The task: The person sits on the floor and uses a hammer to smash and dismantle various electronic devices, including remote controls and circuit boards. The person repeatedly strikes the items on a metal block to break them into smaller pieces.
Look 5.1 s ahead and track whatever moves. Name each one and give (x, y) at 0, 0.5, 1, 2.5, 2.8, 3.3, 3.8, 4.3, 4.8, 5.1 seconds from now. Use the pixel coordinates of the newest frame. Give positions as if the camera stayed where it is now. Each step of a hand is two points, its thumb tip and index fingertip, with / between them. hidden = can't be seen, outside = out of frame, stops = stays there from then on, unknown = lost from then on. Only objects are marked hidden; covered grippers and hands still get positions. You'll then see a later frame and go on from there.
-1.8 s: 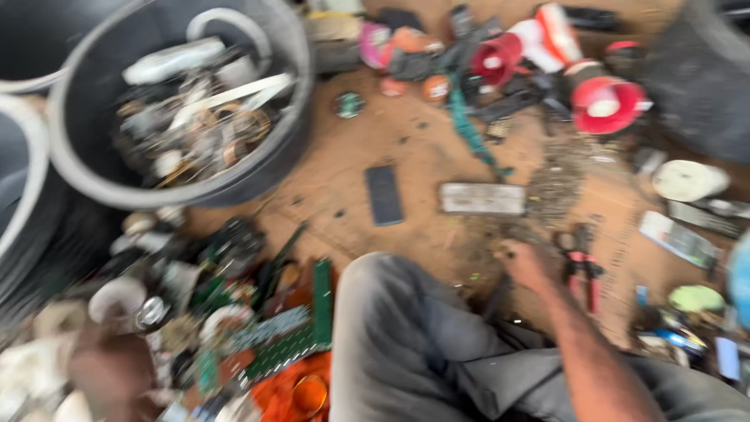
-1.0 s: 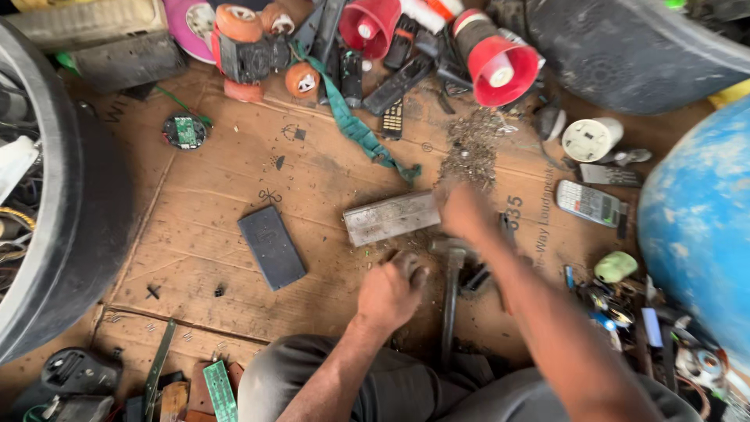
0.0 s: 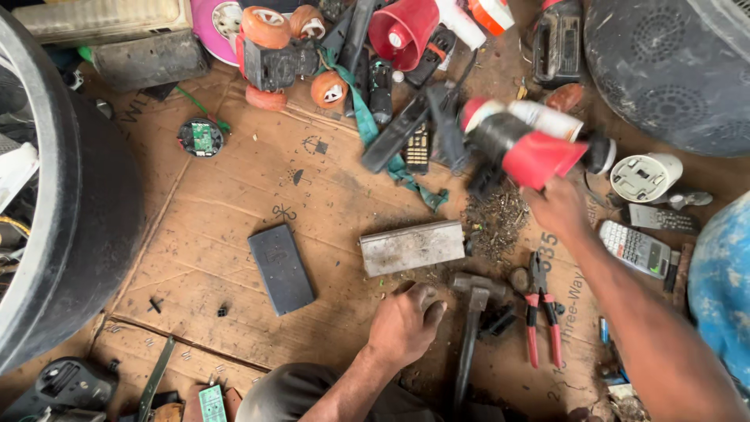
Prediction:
red megaphone with black band: (521, 145) hidden hidden (593, 232) stops
red megaphone with white band: (407, 28) (407, 28) (438, 70) (481, 107) stops
black remote with cream keypad: (398, 131) (385, 142) (385, 142) (376, 243) (508, 313) (592, 374) (540, 362) (500, 335) (516, 403) outside
dark gray remote: (446, 127) (457, 173) stops
rectangular metal block: (412, 247) (412, 247) (412, 247) (412, 247) (412, 247) (412, 247) (412, 247) (420, 283) (437, 306) (437, 306)
toy car with orange wheels: (285, 61) (285, 61) (295, 73) (310, 99) stops
black remote with white buttons: hidden (443, 112) (475, 126) (506, 163) stops
left hand: (442, 305)/(432, 294) (479, 377)/(466, 355) (457, 347)/(453, 331) (398, 270)/(393, 270) (410, 277)/(403, 272) (464, 350)/(459, 348) (462, 312)/(452, 311) (421, 294)/(410, 285) (487, 349)/(505, 310) (468, 312)/(486, 299)

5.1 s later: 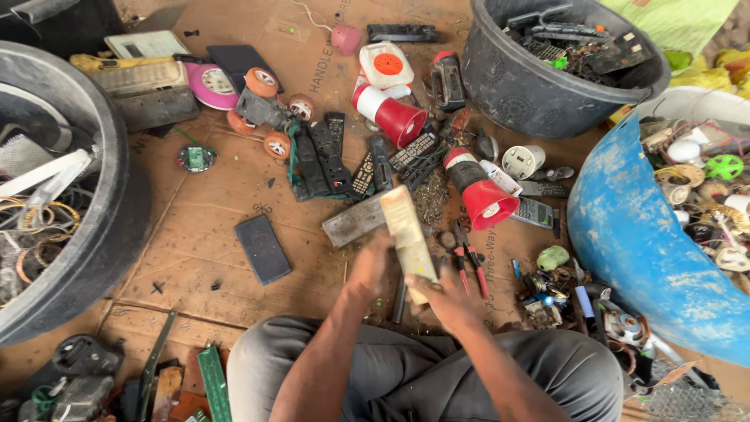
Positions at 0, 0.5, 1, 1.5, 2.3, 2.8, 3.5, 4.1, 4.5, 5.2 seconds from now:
black remote with cream keypad: (409, 243) (423, 228) (409, 241) (430, 242) (420, 244) (432, 242) (421, 244) (359, 284) (336, 290) (349, 263)
cream rubber keypad: (408, 238) (416, 227) (399, 231) (375, 265) (350, 277) stops
small cream keypad grid: hidden (373, 218) (344, 261) (344, 261) (344, 261) (344, 261) (344, 261) (344, 261) (344, 261) hidden
long green and brown circuit board: hidden hidden hidden (430, 241) (413, 244) (411, 261) (315, 247) (278, 246) (289, 246) (288, 230)
left hand: (388, 234)/(403, 229) (379, 228)/(375, 228) (413, 239)/(408, 231) (372, 235)/(373, 233) (398, 237)/(398, 235) (382, 235)/(372, 226) (280, 211)/(280, 220) (258, 198)/(268, 200) (278, 196)/(288, 204) (265, 193)/(274, 197)
right hand: (417, 278)/(418, 273) (424, 276)/(443, 253) (415, 268)/(422, 257) (449, 247)/(427, 251) (426, 256)/(426, 249) (435, 254)/(438, 243) (442, 257)/(439, 253) (392, 281)/(371, 265) (354, 271)/(325, 266) (363, 267)/(361, 259)

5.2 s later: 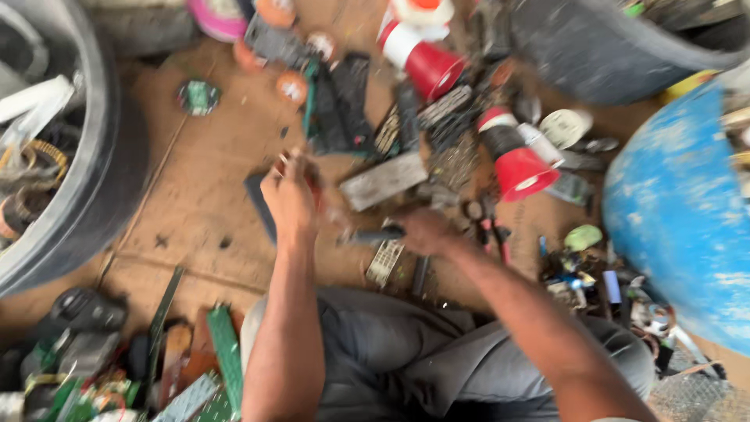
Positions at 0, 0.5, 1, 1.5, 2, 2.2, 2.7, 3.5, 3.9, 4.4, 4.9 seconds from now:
black remote with cream keypad: (377, 234) (382, 288) outside hidden hidden hidden hidden hidden hidden hidden hidden
cream rubber keypad: (384, 260) (383, 271) (511, 141) outside stops
long green and brown circuit board: (321, 199) (289, 200) (356, 200) (400, 214) (376, 205) outside hidden hidden hidden hidden hidden
black remote with blue keypad: (328, 114) (328, 114) (328, 114) (328, 114) (328, 114) (328, 114) (329, 114) (456, 197) (471, 212) (431, 215) (435, 229)
left hand: (296, 155)/(306, 159) (249, 159)/(254, 161) (333, 152)/(336, 155) (386, 179)/(388, 188) (314, 178)/(323, 182) (332, 191)/(327, 198) (346, 146)/(320, 138) (443, 221)/(446, 222) (385, 210)/(383, 206) (402, 207)/(395, 205) (429, 246)/(449, 218)
right hand: (394, 240)/(390, 231) (404, 263)/(388, 259) outside (409, 237)/(410, 238) (408, 231)/(402, 213) (269, 377)/(250, 353) (430, 290)/(425, 265) (454, 220)/(446, 219) (469, 231)/(481, 231) (433, 255)/(447, 251) (449, 253)/(462, 230)

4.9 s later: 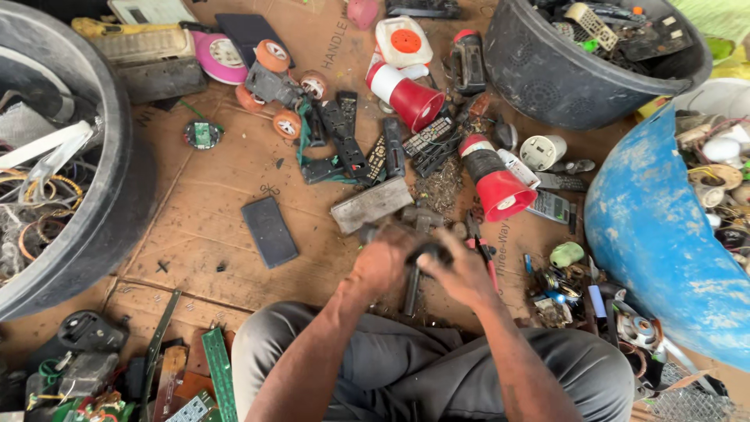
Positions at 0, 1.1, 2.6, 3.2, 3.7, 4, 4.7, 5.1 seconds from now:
black remote with blue keypad: (410, 244) (421, 242) (349, 213) (397, 247) (379, 219) (414, 233) (474, 207) (616, 14)
left hand: (406, 261)/(422, 233) (403, 232)/(404, 222) (350, 215)/(349, 228) (393, 219)/(387, 224) (386, 225)/(381, 219) (411, 245)/(405, 238) (365, 199)/(375, 204) (339, 183)/(352, 181)
right hand: (425, 266)/(438, 246) (424, 256)/(422, 251) (362, 272)/(359, 252) (413, 244)/(421, 223) (433, 257)/(454, 238) (441, 242)/(436, 238) (491, 187)/(490, 185) (446, 128)/(447, 136)

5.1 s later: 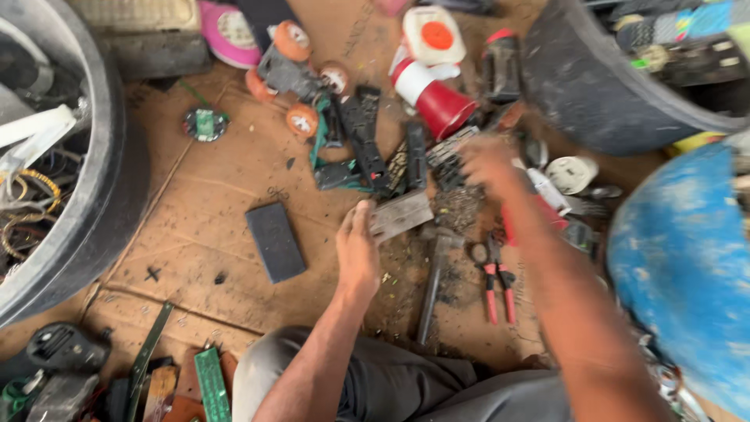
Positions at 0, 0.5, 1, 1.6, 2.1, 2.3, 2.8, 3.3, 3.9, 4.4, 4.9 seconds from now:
dark gray remote: (415, 155) (440, 160) (576, 264) (437, 281) (459, 315) (454, 314) (423, 303) (386, 261) (388, 264) (440, 289) hidden
slim green and pinkish-brown circuit board: hidden hidden hidden hidden (441, 298) (423, 290) (418, 295) (462, 293) (470, 321) stops
rectangular metal block: (395, 217) (388, 215) (394, 225) (409, 235) stops
left hand: (359, 206)/(371, 202) (361, 198)/(369, 199) (377, 216)/(384, 217) (449, 278)/(442, 254) (448, 290)/(444, 277) (426, 257)/(436, 262) (423, 255)/(417, 259) (383, 227)/(386, 228) (385, 232)/(379, 225) (415, 246)/(411, 243) (388, 231)/(377, 216)
right hand: (473, 147)/(472, 154) (441, 189)/(451, 188) (506, 301)/(507, 292) (426, 311)/(440, 286) (468, 275)/(465, 267) (462, 269)/(460, 261) (427, 286)/(432, 272) (471, 276)/(474, 268) (406, 303)/(427, 288) (441, 283)/(436, 278) (549, 180)/(559, 171)

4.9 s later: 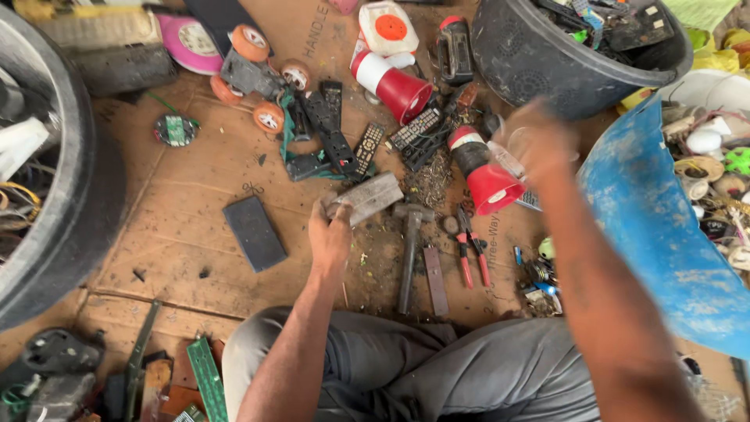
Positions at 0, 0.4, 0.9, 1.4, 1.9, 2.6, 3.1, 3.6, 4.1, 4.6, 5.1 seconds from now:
slim green and pinkish-brown circuit board: (436, 280) (436, 260) outside outside outside hidden hidden hidden hidden hidden hidden
black power strip: (328, 132) (328, 132) (328, 132) (328, 132) (323, 122) (395, 231) (456, 199) (434, 248) (412, 254) (408, 269) (416, 273)
rectangular metal block: (364, 199) (358, 194) (348, 199) (348, 199) (348, 199) (348, 199) (357, 195) stops
left hand: (346, 201)/(336, 190) (353, 198)/(348, 190) (338, 205)/(336, 202) (272, 193)/(266, 185) (290, 181)/(290, 178) (357, 204)/(362, 203) (344, 209)/(344, 203) (350, 214)/(352, 209) (382, 213)/(396, 212) (395, 221)/(408, 221) (426, 233)/(415, 240)
right hand: (495, 137)/(505, 128) (438, 264)/(445, 249) (339, 298)/(329, 290) (374, 224)/(374, 213) (340, 148)/(343, 139) (416, 246)/(405, 249) (451, 257)/(478, 232) (442, 275)/(463, 258) (444, 270)/(412, 280) (421, 273)/(425, 261) (427, 270)/(427, 269)

